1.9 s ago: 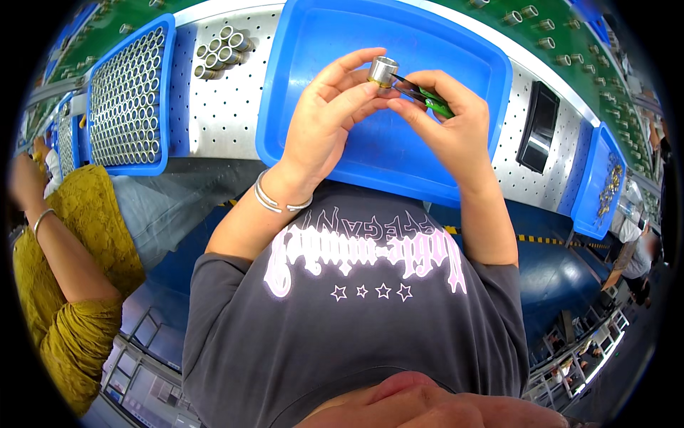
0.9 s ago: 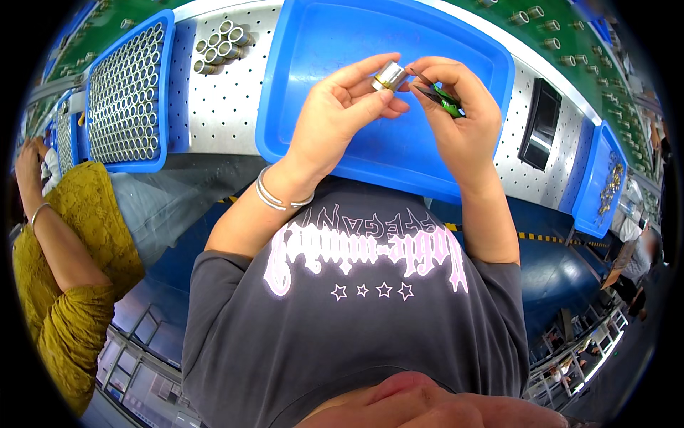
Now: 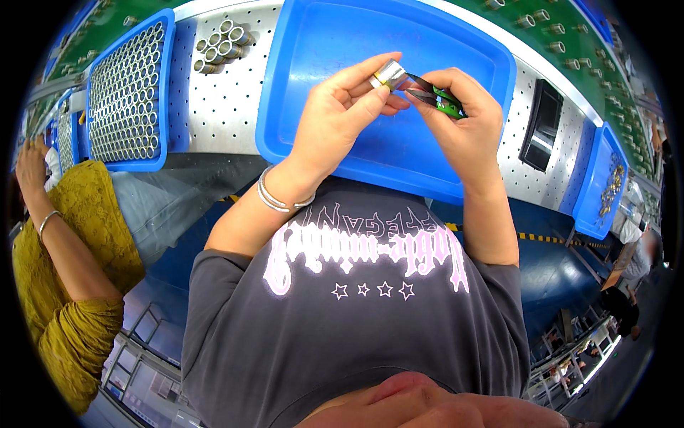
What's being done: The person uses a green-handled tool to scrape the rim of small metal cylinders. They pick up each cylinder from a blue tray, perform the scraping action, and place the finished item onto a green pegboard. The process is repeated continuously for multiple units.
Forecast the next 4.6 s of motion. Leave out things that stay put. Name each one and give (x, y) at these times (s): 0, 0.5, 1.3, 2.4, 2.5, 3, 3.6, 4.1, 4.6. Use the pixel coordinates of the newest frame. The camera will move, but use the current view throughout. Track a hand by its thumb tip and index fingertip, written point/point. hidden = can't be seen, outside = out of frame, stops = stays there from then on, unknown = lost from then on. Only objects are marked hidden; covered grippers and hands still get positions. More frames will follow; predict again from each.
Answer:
green-handled snips: (438, 97) (452, 94) (437, 102) (503, 1) (524, 15) (580, 63) (559, 71) (460, 112) (458, 107)
small metal cylinder with yellow band: (388, 77) (393, 83) (389, 72) outside hidden hidden hidden hidden hidden
small metal cylinder with yellow band: hidden hidden hidden hidden hidden (567, 57) (531, 57) (404, 84) (391, 82)
left hand: (388, 87)/(394, 57) (389, 92)/(399, 61) (398, 94)/(390, 49) (390, 112)/(394, 98) (389, 105)/(394, 94) (378, 95)/(384, 83) (403, 105)/(411, 86) (402, 103)/(404, 65) (387, 92)/(394, 62)
right hand: (416, 96)/(424, 84) (425, 92)/(433, 76) (416, 97)/(420, 86) outside outside (572, 50)/(574, 50) (544, 66)/(539, 60) (428, 107)/(426, 87) (422, 101)/(422, 97)

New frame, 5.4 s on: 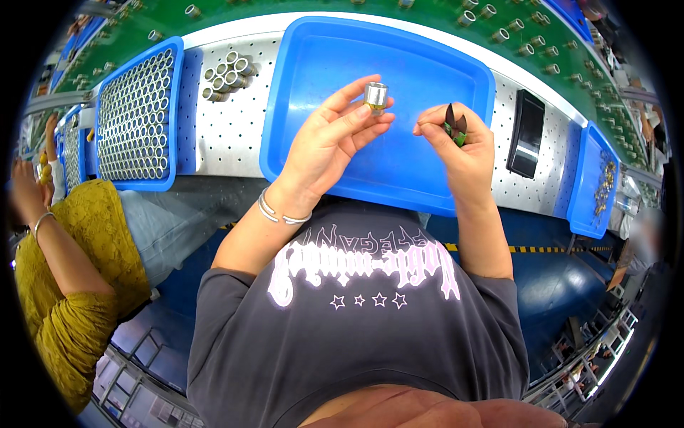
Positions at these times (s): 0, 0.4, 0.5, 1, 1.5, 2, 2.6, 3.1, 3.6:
green-handled snips: (456, 128) (442, 107) (441, 105) (442, 104) (455, 77) (452, 86) (455, 60) (521, 89) (508, 75)
small metal cylinder with yellow band: (375, 96) (403, 127) (402, 127) (389, 102) (386, 102) (389, 105) (405, 132) (384, 100) (386, 111)
left hand: (367, 106)/(375, 81) (395, 135)/(393, 85) (394, 136)/(392, 85) (388, 120)/(381, 75) (380, 110)/(385, 86) (384, 112)/(387, 90) (401, 144)/(399, 95) (378, 110)/(381, 83) (385, 123)/(389, 92)
right hand: (422, 128)/(423, 122) (420, 117)/(416, 98) (421, 113)/(419, 101) (414, 111)/(415, 111) (441, 82)/(430, 86) (428, 92)/(419, 93) (441, 56)/(429, 61) (510, 81)/(491, 77) (498, 79)/(458, 58)

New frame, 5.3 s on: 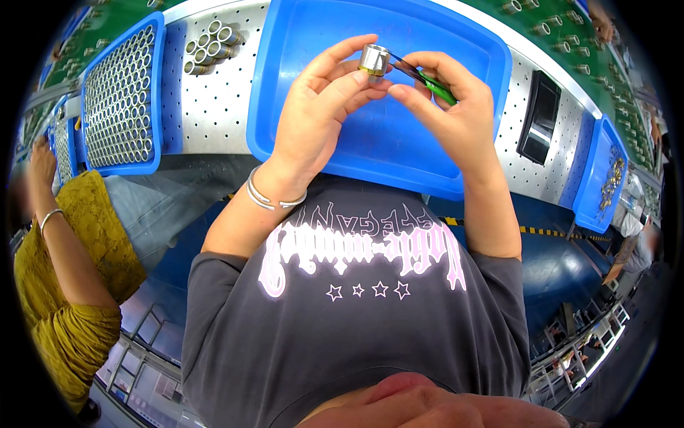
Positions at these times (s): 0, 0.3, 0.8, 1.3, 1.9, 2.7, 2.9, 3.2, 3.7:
green-handled snips: (427, 81) (428, 86) (440, 86) (444, 94) (479, 87) (437, 96) (438, 96) (452, 93) (526, 78)
small metal cylinder with yellow band: (374, 61) (376, 62) (386, 66) (390, 73) (384, 62) (382, 64) (384, 64) (372, 58) outside
left hand: (368, 70)/(371, 40) (365, 68)/(374, 43) (388, 84)/(386, 45) (392, 87)/(399, 55) (384, 78)/(388, 47) (392, 85)/(385, 40) (393, 86)/(386, 41) (389, 71)/(386, 54) outside
right hand: (396, 86)/(404, 71) (409, 90)/(411, 72) (414, 81)/(416, 66) (421, 87)/(424, 74) (442, 80)/(455, 57) (414, 90)/(414, 74) (416, 88)/(413, 78) (426, 92)/(425, 75) (512, 62)/(499, 55)

